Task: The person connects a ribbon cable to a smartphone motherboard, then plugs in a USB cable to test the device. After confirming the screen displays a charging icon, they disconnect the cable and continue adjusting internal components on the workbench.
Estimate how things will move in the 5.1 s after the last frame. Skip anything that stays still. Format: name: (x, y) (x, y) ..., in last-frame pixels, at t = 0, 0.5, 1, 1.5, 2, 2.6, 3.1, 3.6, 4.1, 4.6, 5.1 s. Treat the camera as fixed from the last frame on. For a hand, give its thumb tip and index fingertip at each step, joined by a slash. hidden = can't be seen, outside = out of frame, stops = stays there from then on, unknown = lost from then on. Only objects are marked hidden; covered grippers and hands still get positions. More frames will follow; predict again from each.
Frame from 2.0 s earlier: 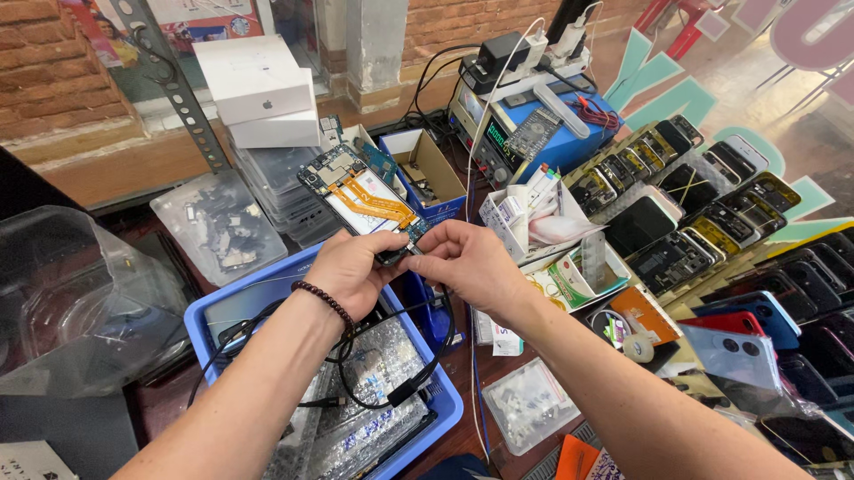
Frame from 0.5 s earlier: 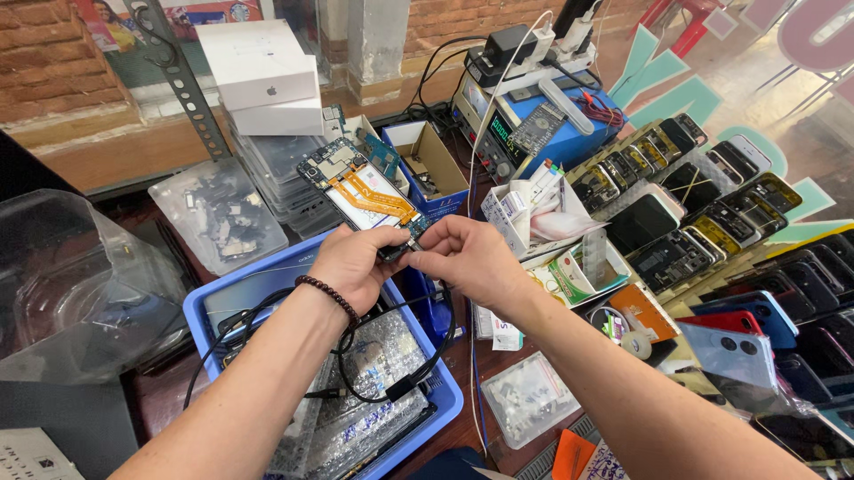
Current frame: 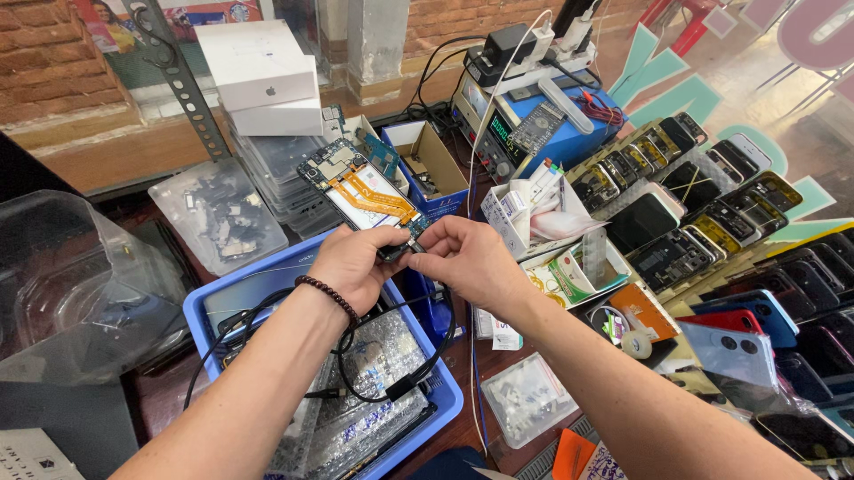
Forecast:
opened smartphone with orange ribbon cables: (362, 196) (351, 191) (358, 193) (362, 189) (371, 204) (311, 217) (314, 209) (332, 211) stops
black multi-head USB cable: (411, 379) (413, 378) (470, 359) (471, 357) (454, 332) (405, 325) (413, 327) (423, 333) stops
left hand: (402, 231)/(399, 219) (389, 222)/(388, 214) (395, 223)/(395, 214) (404, 229)/(403, 217) (409, 248)/(409, 228) (342, 255)/(345, 240) (350, 243)/(351, 231) (364, 248)/(365, 232) (365, 250)/(367, 236) (368, 247)/(369, 229) (358, 248)/(363, 229)
right hand: (412, 261)/(425, 254) (419, 257)/(420, 247) (424, 239)/(419, 256) (423, 240)/(420, 257) (431, 212)/(420, 229) (374, 226)/(363, 234) (375, 237)/(364, 237) (376, 244)/(374, 244) (375, 247)/(376, 252) (377, 241)/(382, 247) (377, 238)/(379, 246)

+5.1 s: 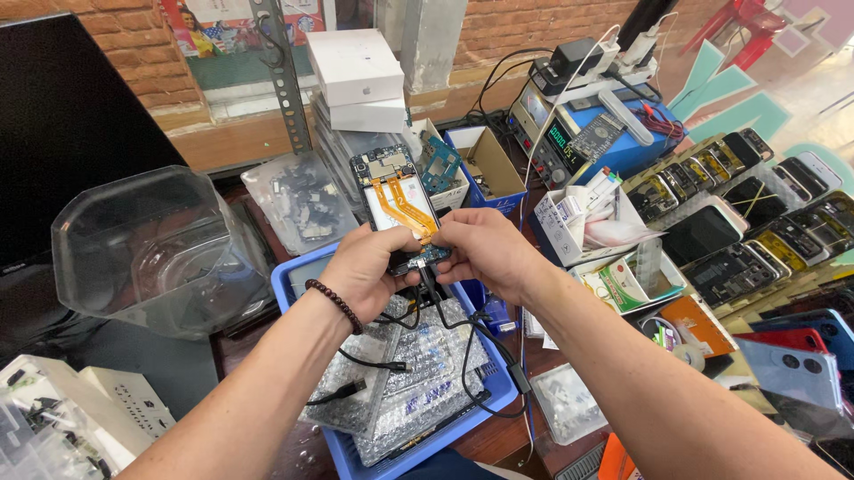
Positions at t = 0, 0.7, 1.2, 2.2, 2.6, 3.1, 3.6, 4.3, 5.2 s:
left hand: (417, 242)/(421, 225) (422, 243)/(422, 230) (421, 244)/(423, 229) (406, 215)/(418, 219) (404, 213)/(417, 216) (409, 218)/(421, 219) stops
right hand: (433, 233)/(435, 242) (427, 239)/(429, 245) (427, 241)/(431, 245) (438, 232)/(431, 236) (445, 228)/(432, 235) (442, 238)/(433, 239) (443, 238)/(440, 240) (444, 237)/(436, 238) (450, 211)/(423, 228)

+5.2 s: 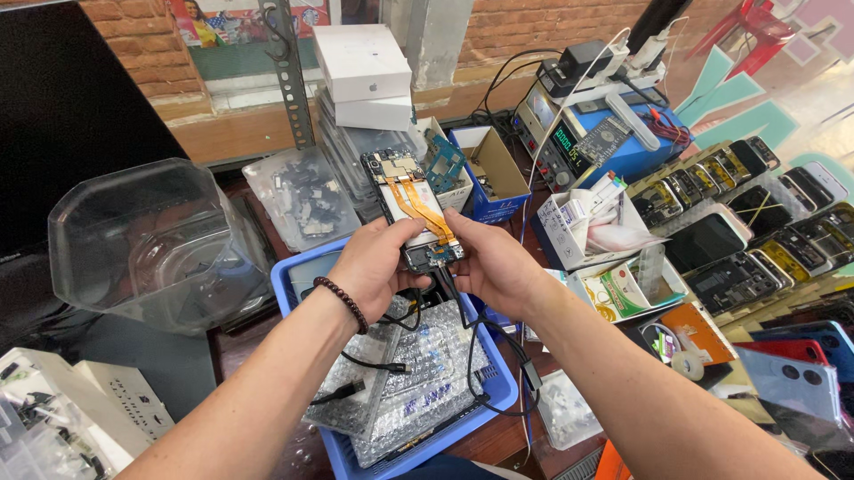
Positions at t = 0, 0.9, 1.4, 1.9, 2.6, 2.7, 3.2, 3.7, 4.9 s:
black multi-head USB cable: (476, 321) (480, 320) (481, 320) (479, 320) (482, 322) (481, 322) (482, 323) (481, 322) (437, 349)
left hand: (417, 218)/(427, 222) (417, 222)/(425, 227) (419, 224)/(426, 229) (421, 225)/(425, 229) (422, 228)/(430, 232) (422, 228)/(430, 232) (424, 229)/(432, 232) (421, 226)/(423, 219) (361, 178)/(415, 181)
right hand: (453, 212)/(424, 228) (464, 217)/(450, 237) (458, 216)/(438, 231) (460, 220)/(443, 228) (461, 215)/(443, 227) (463, 214)/(443, 227) (461, 215)/(440, 226) (458, 218)/(445, 225) (454, 189)/(430, 211)

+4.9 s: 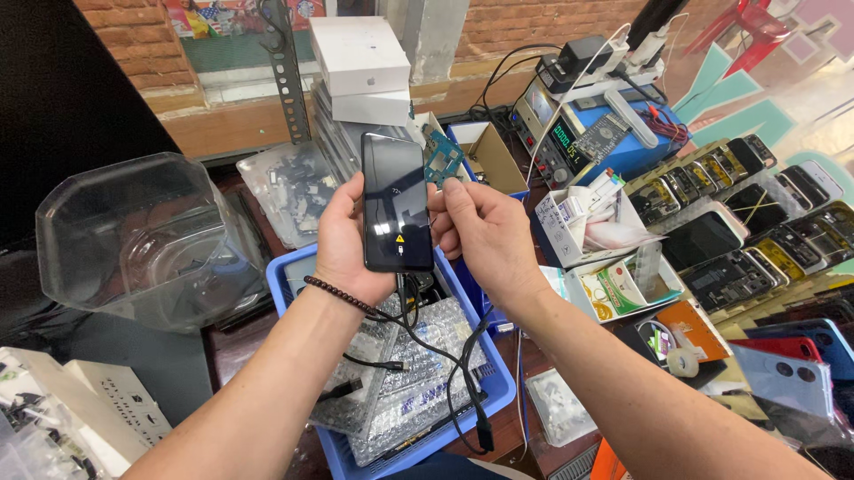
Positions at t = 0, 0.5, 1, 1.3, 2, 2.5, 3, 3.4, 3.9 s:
opened smartphone with orange ribbon cables: (396, 203) (396, 200) (396, 200) (396, 199) (394, 199) (392, 197) (390, 199) (381, 194) (384, 193)
left hand: (358, 174)/(412, 177) (357, 169)/(417, 175) (358, 168)/(423, 179) (358, 170)/(411, 175) (356, 170)/(409, 171) (353, 167)/(414, 175) (352, 168)/(411, 168) (343, 167)/(408, 161) (344, 164)/(411, 160)
right hand: (451, 186)/(428, 208) (449, 184)/(429, 210) (447, 186)/(429, 214) (439, 192)/(424, 215) (420, 220)/(411, 228) (425, 217)/(416, 224) (447, 198)/(429, 207) (425, 242)/(419, 265) (420, 243)/(419, 261)

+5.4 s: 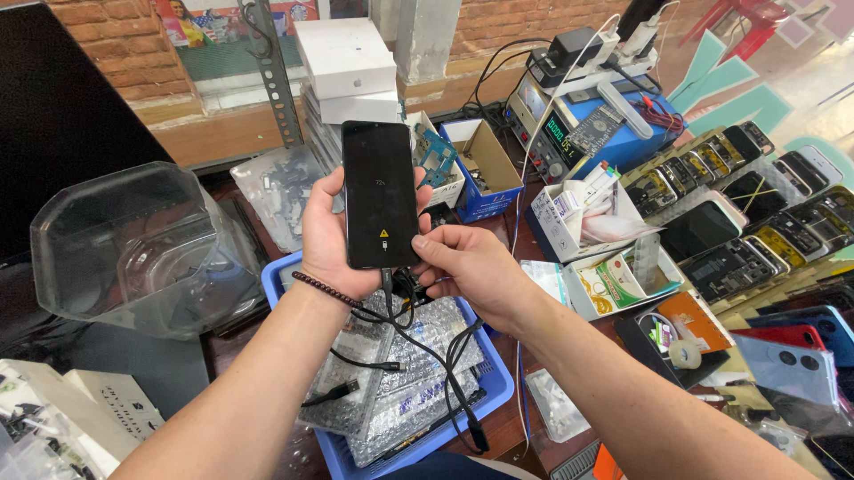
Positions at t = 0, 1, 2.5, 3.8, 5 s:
opened smartphone with orange ribbon cables: (380, 195) (412, 193) (405, 182) (412, 180) (432, 222)
black multi-head USB cable: (424, 349) (430, 351) (453, 334) (459, 334) (463, 357)
left hand: (341, 168)/(403, 160) (394, 165)/(408, 170) (423, 229)/(414, 201) (427, 224)/(419, 197) (412, 188)/(425, 178)
right hand: (420, 240)/(420, 257) (415, 220)/(404, 216) (452, 223)/(442, 221) (449, 219)/(444, 219) (439, 184)/(436, 185)

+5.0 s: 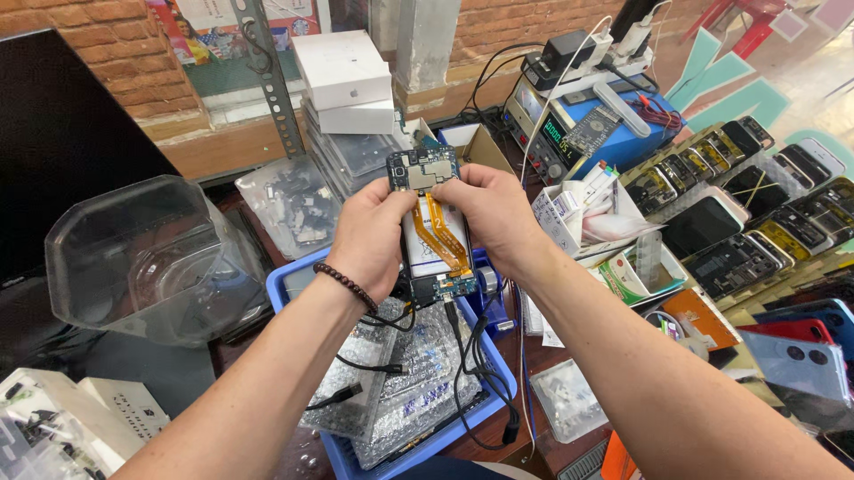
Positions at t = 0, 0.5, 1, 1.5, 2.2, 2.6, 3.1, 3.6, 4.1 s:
opened smartphone with orange ribbon cables: (432, 227) (406, 211) (397, 201) (406, 191) (407, 189) (398, 191) (370, 179) (377, 184) (367, 185)
black multi-head USB cable: (467, 360) (465, 350) (466, 337) (465, 332) (465, 331) (467, 330) (474, 350) stops
left hand: (412, 194)/(425, 183) (388, 181)/(387, 173) (392, 179)/(394, 176) (427, 238)/(426, 211) (430, 235)/(424, 208) (423, 225)/(421, 208) (403, 204)/(396, 195) (416, 219)/(404, 198) (404, 218)/(399, 199)
right hand: (438, 189)/(436, 190) (436, 227)/(433, 234) (446, 235)/(433, 234) (454, 227)/(440, 226) (454, 225)/(441, 224) (450, 223)/(434, 223) (429, 240)/(436, 237) (427, 248)/(443, 239) (437, 240)/(445, 223)

